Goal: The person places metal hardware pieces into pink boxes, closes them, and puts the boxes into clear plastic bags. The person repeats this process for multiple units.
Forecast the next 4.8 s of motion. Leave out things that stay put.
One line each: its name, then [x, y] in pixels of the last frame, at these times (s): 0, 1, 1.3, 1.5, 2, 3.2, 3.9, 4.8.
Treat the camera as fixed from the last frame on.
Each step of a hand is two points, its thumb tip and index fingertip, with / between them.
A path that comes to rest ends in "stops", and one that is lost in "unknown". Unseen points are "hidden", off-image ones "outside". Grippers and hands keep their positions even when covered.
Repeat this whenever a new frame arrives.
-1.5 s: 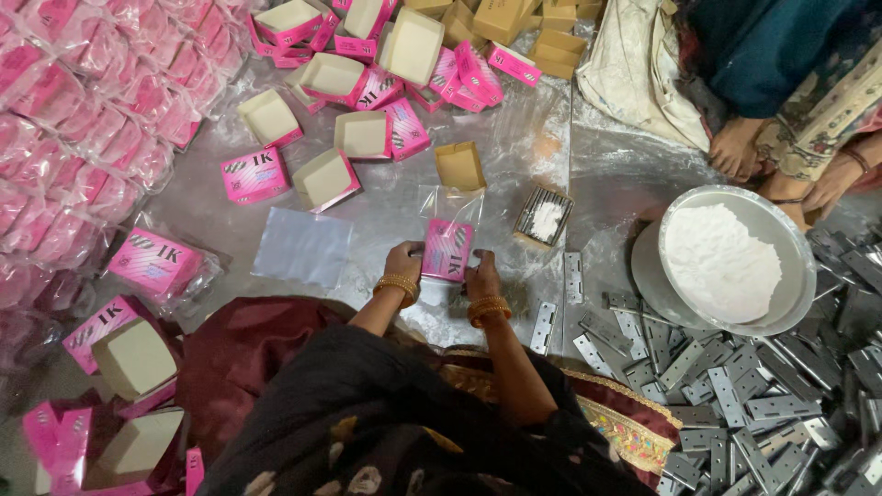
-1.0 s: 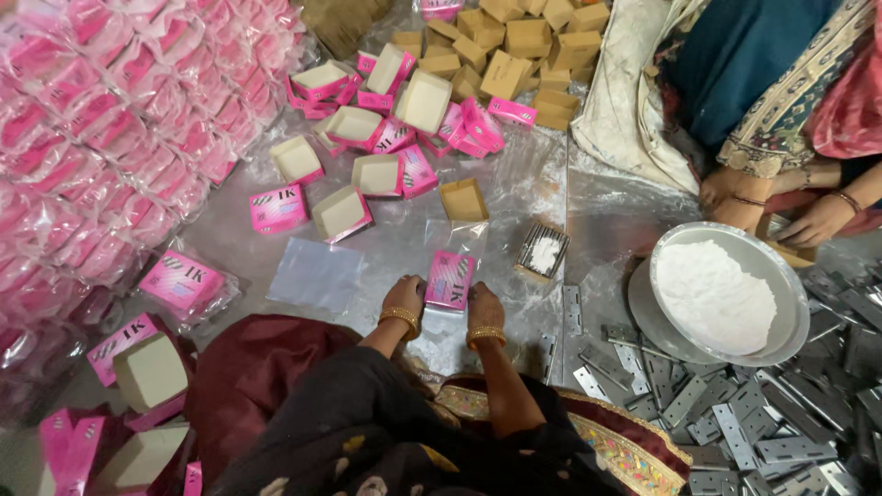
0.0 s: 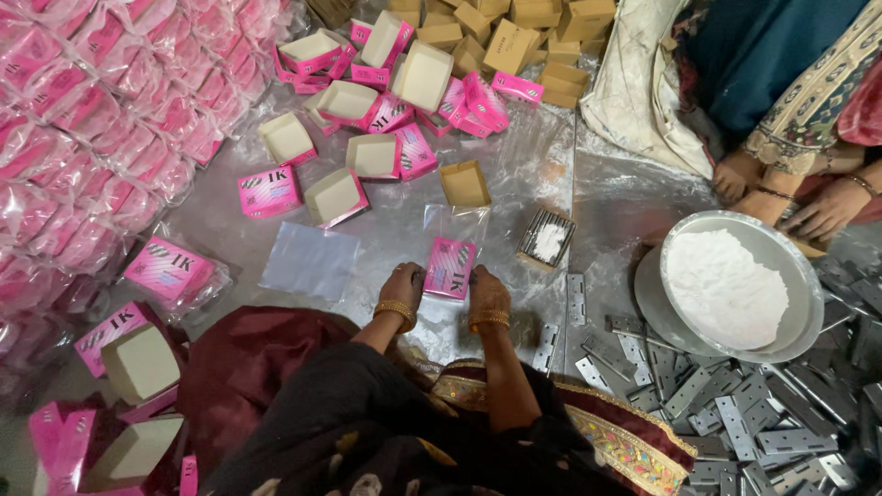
pink IK box in clear plastic bag: [449, 267] [456, 266] [456, 270] [455, 269] [455, 269] [442, 285] [419, 275] [394, 260]
left hand: [420, 273]/[419, 272] [423, 275]/[425, 274] [425, 275]/[425, 275] [424, 277]/[424, 276] [424, 276]/[424, 276] [409, 278]/[410, 278] [424, 283]/[424, 280] [427, 274]/[396, 249]
right hand: [471, 279]/[474, 276] [476, 287]/[483, 281] [476, 289]/[481, 284] [474, 292]/[479, 283] [477, 279]/[479, 286] [471, 274]/[463, 281] [488, 295]/[484, 299] [587, 308]/[579, 311]

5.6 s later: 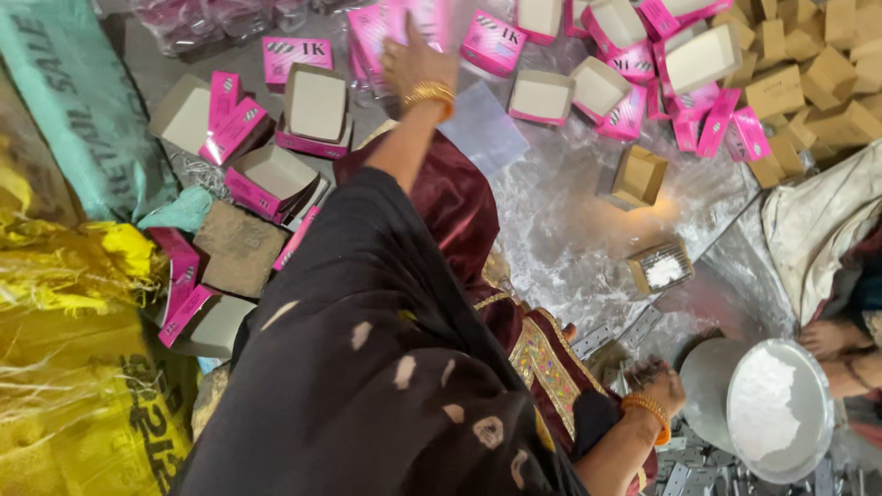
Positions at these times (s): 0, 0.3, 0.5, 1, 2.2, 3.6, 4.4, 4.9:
pink IK box in clear plastic bag: [413, 25] [394, 49] stops
pink IK box: [542, 96] [542, 96] [542, 96] [542, 96] [580, 300] [586, 270] [577, 272] [575, 277]
printed brown cardboard tray: [660, 267] [660, 267] [660, 267] [675, 288] stops
stack of powdered metal hinges: [664, 266] [664, 266] [664, 266] [676, 293] [586, 274] hidden hidden hidden
left hand: [450, 53]/[406, 20] [455, 75]/[420, 48] [500, 143]/[490, 115] [528, 159]/[529, 141] [601, 247]/[594, 228] [562, 249]/[578, 253] [558, 239]/[557, 246] [555, 250]/[554, 255]
right hand: [671, 365]/[657, 354] [646, 346]/[641, 339] [640, 310]/[657, 312] [635, 284]/[701, 303] [541, 304]/[603, 324] [553, 253]/[633, 233] [542, 253]/[602, 225] [544, 252]/[606, 231]

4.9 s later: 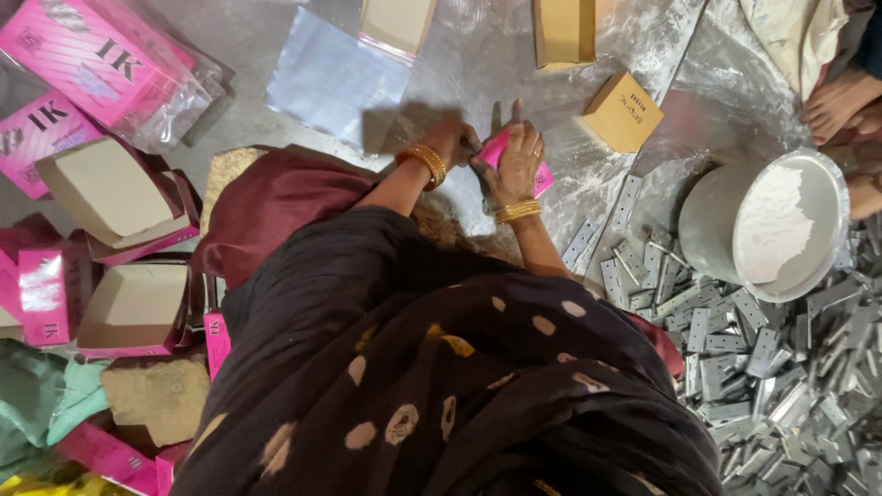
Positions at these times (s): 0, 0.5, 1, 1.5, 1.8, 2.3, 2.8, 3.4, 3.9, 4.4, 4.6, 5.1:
clear plastic bag: hidden hidden hidden hidden hidden [441, 118] [588, 166] [567, 178] [589, 217] [578, 218] [573, 217] [581, 247]
left hand: [478, 144]/[479, 149] [463, 122]/[465, 111] [376, 93]/[376, 92] [360, 84]/[361, 83] [359, 90]/[360, 88] [450, 133]/[439, 127] [589, 240]/[602, 213] [606, 135]/[560, 125] [607, 177]/[590, 165] [636, 185]/[618, 165] [646, 171]/[594, 163] [647, 212]/[607, 188]
right hand: [468, 163]/[523, 107] [476, 166]/[511, 122] [490, 172]/[530, 150] [532, 221]/[548, 198] [559, 200]/[567, 177] [572, 203]/[537, 188] [579, 194]/[583, 188] [586, 195]/[586, 175] [638, 190]/[683, 161] [617, 186]/[624, 167] [607, 185]/[638, 158] [661, 192]/[668, 160]

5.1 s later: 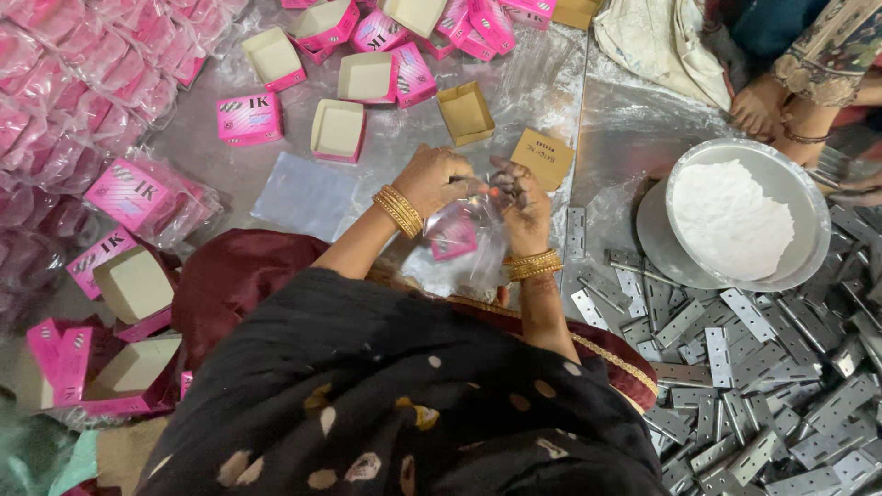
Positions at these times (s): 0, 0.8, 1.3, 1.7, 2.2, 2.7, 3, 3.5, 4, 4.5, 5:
pink IK box: [451, 231] [451, 231] [451, 231] [451, 231] [455, 239] [459, 226] [460, 228] [457, 222] [460, 218] [459, 207] [435, 190]
clear plastic bag: [459, 237] [455, 244] [483, 221] [474, 240] [451, 240] [453, 245] [469, 215] [465, 201] [466, 206] [467, 204] [445, 188]
left hand: [485, 191]/[456, 186] [468, 173]/[458, 178] [446, 186]/[452, 186] [431, 200]/[435, 202] [434, 206]/[437, 205] [441, 190]/[440, 191] [430, 198]/[437, 194] [425, 213]/[428, 208] [425, 223]/[426, 224] [424, 209]/[420, 205] [424, 207]/[418, 195]
right hand: [505, 179]/[500, 156] [506, 196]/[503, 189] [531, 184]/[513, 183] [507, 209]/[498, 207] [487, 231]/[480, 231] [498, 220]/[492, 221] [492, 222]/[484, 230] [480, 241]/[479, 245] [483, 238]/[486, 236] [486, 203]/[481, 215] [470, 204]/[469, 212]

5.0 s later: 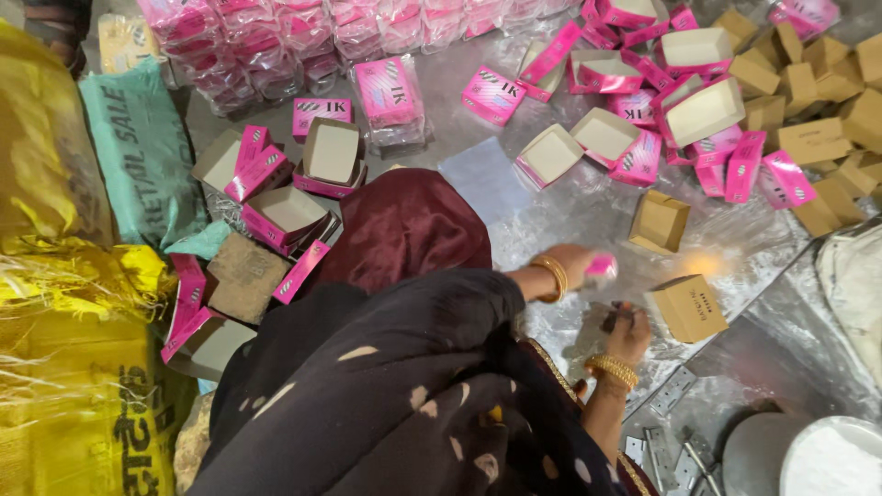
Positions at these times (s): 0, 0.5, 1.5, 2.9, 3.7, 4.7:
pink IK box: [598, 266] [428, 60] [437, 63] stops
clear plastic bag: [598, 266] [430, 64] [440, 73] stops
left hand: [594, 280]/[594, 265] [447, 93]/[440, 40] [601, 409]/[605, 410] [502, 164]/[491, 141] [507, 175]/[495, 139] [544, 204]/[542, 175]
right hand: [624, 305]/[615, 309] [629, 302]/[620, 299] [732, 389]/[727, 382] [575, 401]/[578, 382] [564, 489]/[570, 475] outside

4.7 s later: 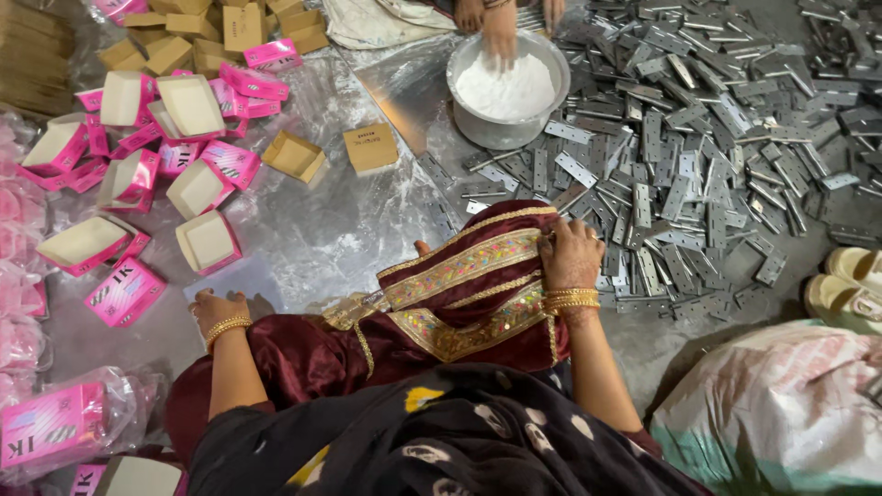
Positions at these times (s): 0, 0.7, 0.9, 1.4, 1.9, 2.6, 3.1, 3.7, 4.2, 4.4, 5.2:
printed brown cardboard tray: [371, 147] [371, 147] [371, 147] [371, 147] [371, 147] [371, 147] [371, 147] [248, 208] [250, 217] [256, 219] [277, 53]
empty brown cardboard tray: [294, 157] [294, 157] [294, 157] [294, 157] [294, 157] [294, 157] [294, 157] [294, 157] [294, 157] [294, 157] [253, 46]
brown tray filled with powdered hinges: hidden hidden hidden hidden hidden hidden [335, 19] [335, 19] [291, 154] [305, 183] [295, 199]
left hand: [240, 291]/[205, 290] [352, 257]/[364, 256] [351, 262]/[374, 269] [374, 307]/[371, 311] [352, 307]/[350, 325] [230, 209]/[243, 223] [246, 219]/[249, 219] [245, 229]/[204, 208] [239, 246]/[205, 211] [236, 234]/[212, 208] [287, 83]/[247, 68]
right hand: [543, 244]/[554, 226] [553, 303]/[560, 293] [561, 302]/[568, 294] [553, 311]/[548, 311] [531, 147]/[529, 135] [328, 196]/[325, 193] [328, 202]/[322, 198] [315, 165]/[286, 136] [318, 171]/[283, 132] [330, 208]/[302, 160] [327, 214]/[311, 195]

